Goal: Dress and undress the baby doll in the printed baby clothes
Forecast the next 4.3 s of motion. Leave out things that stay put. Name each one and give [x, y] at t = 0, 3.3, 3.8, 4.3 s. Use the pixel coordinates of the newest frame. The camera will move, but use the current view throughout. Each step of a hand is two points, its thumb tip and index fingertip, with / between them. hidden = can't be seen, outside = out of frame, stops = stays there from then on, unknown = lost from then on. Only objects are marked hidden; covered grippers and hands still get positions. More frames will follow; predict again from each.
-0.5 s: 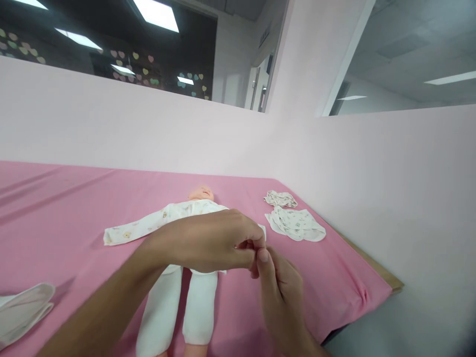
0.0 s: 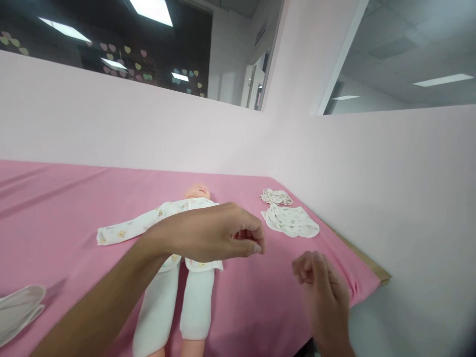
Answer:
white printed baby pants: [19, 311] [210, 355] outside hidden
left hand: [256, 247]/[257, 257] [181, 313]/[191, 292] outside/[243, 339] outside

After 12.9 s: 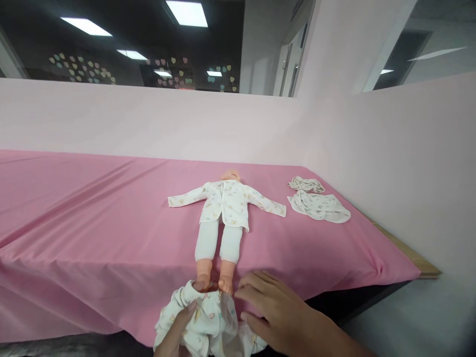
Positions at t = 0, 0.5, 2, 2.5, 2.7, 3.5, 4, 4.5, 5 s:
left hand: [202, 299]/[199, 280] [207, 297]/[202, 280] [209, 289]/[206, 273] [212, 288]/[205, 270] [212, 287]/[206, 272] [209, 286]/[207, 274] [209, 285]/[205, 269] [208, 285]/[205, 270] [207, 285]/[202, 267]
right hand: [247, 309]/[233, 296] [340, 294]/[354, 316] [334, 309]/[326, 308] [280, 262]/[282, 268] [278, 261]/[279, 268] [280, 263]/[283, 262] [271, 260]/[264, 253] [328, 305]/[329, 304] [332, 331]/[338, 351]

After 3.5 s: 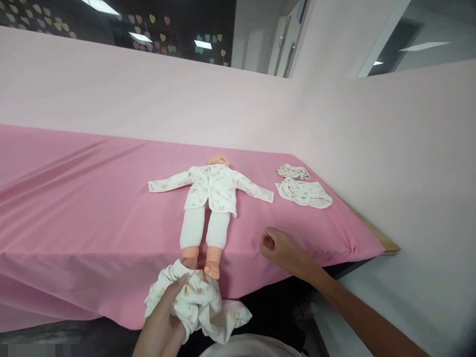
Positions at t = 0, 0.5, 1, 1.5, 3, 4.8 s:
white printed baby pants: [193, 301] [195, 301] [194, 302] [195, 303] [190, 276] [179, 275]
left hand: [193, 272]/[191, 260] [193, 272]/[189, 255] [192, 271]/[189, 256] [191, 271]/[186, 253] [187, 265]/[186, 247] [184, 253]/[180, 242]
right hand: [266, 246]/[269, 246] [257, 244]/[250, 237] [307, 282]/[309, 281] [308, 302]/[311, 318] [208, 234]/[214, 235] [173, 263]/[175, 240]

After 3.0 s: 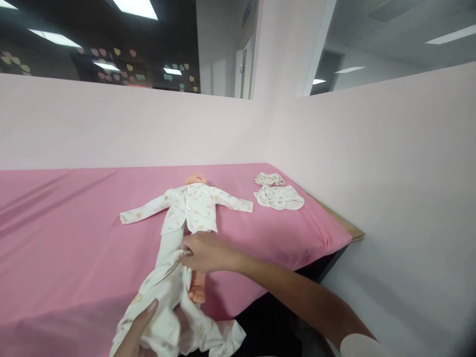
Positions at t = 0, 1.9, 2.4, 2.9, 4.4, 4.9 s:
white printed baby pants: [170, 307] [156, 309] [152, 304] [175, 274] [176, 268] [181, 274]
left hand: [165, 296]/[165, 276] [159, 283]/[157, 273] [159, 282]/[162, 264] [177, 302]/[172, 286] [171, 270]/[166, 264] [149, 271]/[157, 268]
right hand: [186, 257]/[193, 256] [145, 297]/[149, 272] [162, 280]/[152, 258] [181, 233]/[186, 234] [181, 227]/[179, 224] [205, 258]/[208, 260]

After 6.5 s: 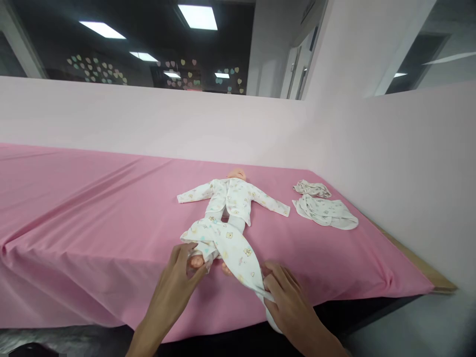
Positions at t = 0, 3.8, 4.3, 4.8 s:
white printed baby pants: [227, 252] [232, 243] [225, 245] [236, 240]
right hand: [274, 289]/[264, 291] [264, 247]/[253, 235] [242, 234]/[236, 230] [267, 220]/[261, 218]

